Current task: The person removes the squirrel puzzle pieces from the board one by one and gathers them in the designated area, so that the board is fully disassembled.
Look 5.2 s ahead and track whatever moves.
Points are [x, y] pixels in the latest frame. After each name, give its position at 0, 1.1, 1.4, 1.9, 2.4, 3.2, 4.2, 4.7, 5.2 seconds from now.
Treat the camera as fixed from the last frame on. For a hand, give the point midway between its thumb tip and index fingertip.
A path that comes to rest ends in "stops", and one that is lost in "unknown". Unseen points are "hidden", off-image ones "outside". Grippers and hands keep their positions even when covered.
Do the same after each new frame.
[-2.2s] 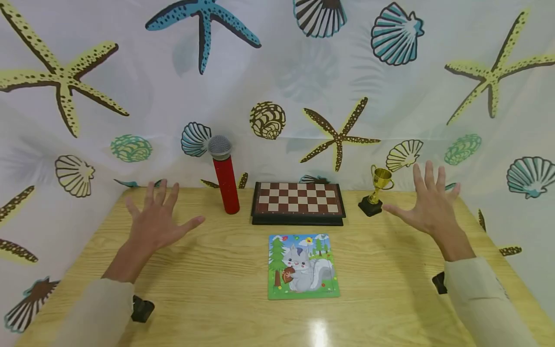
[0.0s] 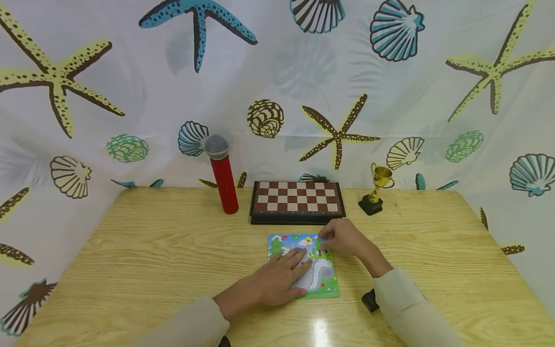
puzzle piece with sun and small trees: [317, 245] [317, 244] [316, 245] [316, 244] [316, 245] [318, 245] [359, 242] [383, 243] [393, 242]
right hand: [301, 235] [297, 236] [298, 237] [297, 236] [297, 234] [301, 228] [339, 224] [359, 225] [366, 226]

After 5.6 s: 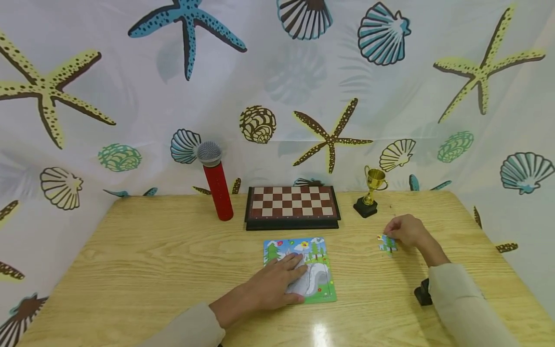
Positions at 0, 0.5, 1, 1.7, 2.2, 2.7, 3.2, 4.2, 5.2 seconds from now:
puzzle piece with sky and ear tips: [293, 246] [293, 246] [293, 246] [293, 246] [293, 247] [294, 246] [295, 246] [349, 239] [364, 241]
left hand: [290, 271] [286, 270] [274, 269] stops
right hand: [362, 227] [334, 224] [299, 230] [286, 238] [285, 238] [286, 236] [286, 236] [335, 226] [345, 229]

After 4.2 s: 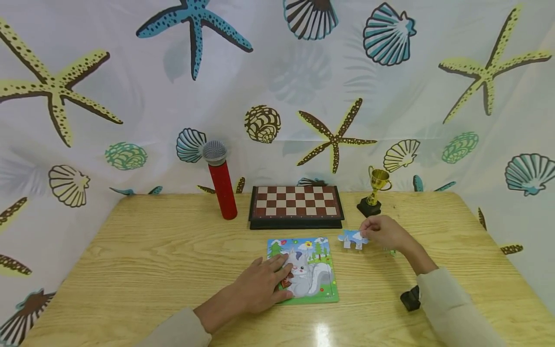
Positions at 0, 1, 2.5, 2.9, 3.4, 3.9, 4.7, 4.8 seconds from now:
puzzle piece with sky and ear tips: [353, 239] [367, 241] stops
puzzle piece with large green treetop: [277, 249] [277, 249] [277, 249] [277, 249] [278, 252] [279, 251] [310, 243] [316, 243]
right hand: [339, 226] [348, 229] [278, 236] [271, 241] [271, 237] [272, 235] [299, 228] [305, 227]

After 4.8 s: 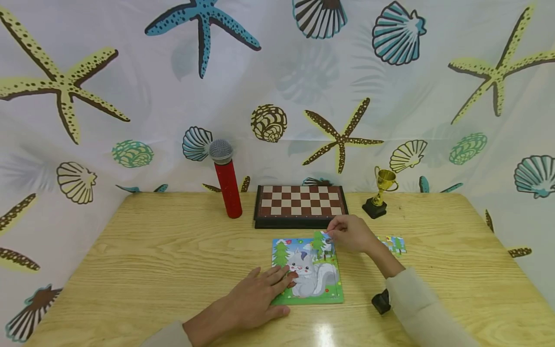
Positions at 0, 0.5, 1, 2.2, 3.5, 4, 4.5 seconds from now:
puzzle piece with large green treetop: [322, 243] [344, 241] [349, 243] hidden hidden hidden [350, 243]
puzzle piece with squirrel tail: [324, 269] [324, 269] [324, 269] [324, 269] [322, 267] [326, 268] [342, 265]
right hand: [310, 227] [331, 224] [332, 226] [312, 244] [309, 250] [312, 248] [328, 245]

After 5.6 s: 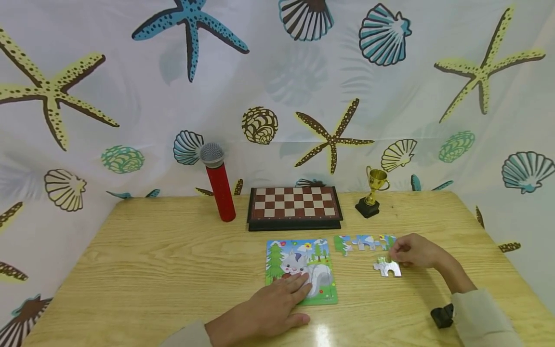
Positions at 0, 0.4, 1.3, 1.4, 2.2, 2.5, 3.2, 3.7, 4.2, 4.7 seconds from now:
puzzle piece with squirrel face: [297, 266] [297, 266] [297, 266] [297, 266] [297, 266] [297, 266] [298, 268] [299, 267] [320, 266] [347, 266]
right hand: [366, 249] [372, 248] [354, 241] [343, 240] [290, 243] [284, 248] [282, 249] [283, 244] [303, 242] [326, 240]

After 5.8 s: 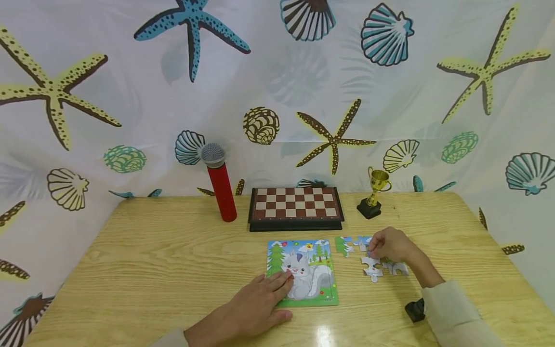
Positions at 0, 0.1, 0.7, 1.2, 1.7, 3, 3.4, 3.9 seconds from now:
puzzle piece with tree and acorn top: [277, 268] [277, 268] [277, 268] [277, 268] [277, 268] [279, 272] [283, 269] [322, 263]
right hand: [346, 246] [346, 246] [333, 235] [295, 242] [275, 253] [271, 254] [278, 251] [308, 245]

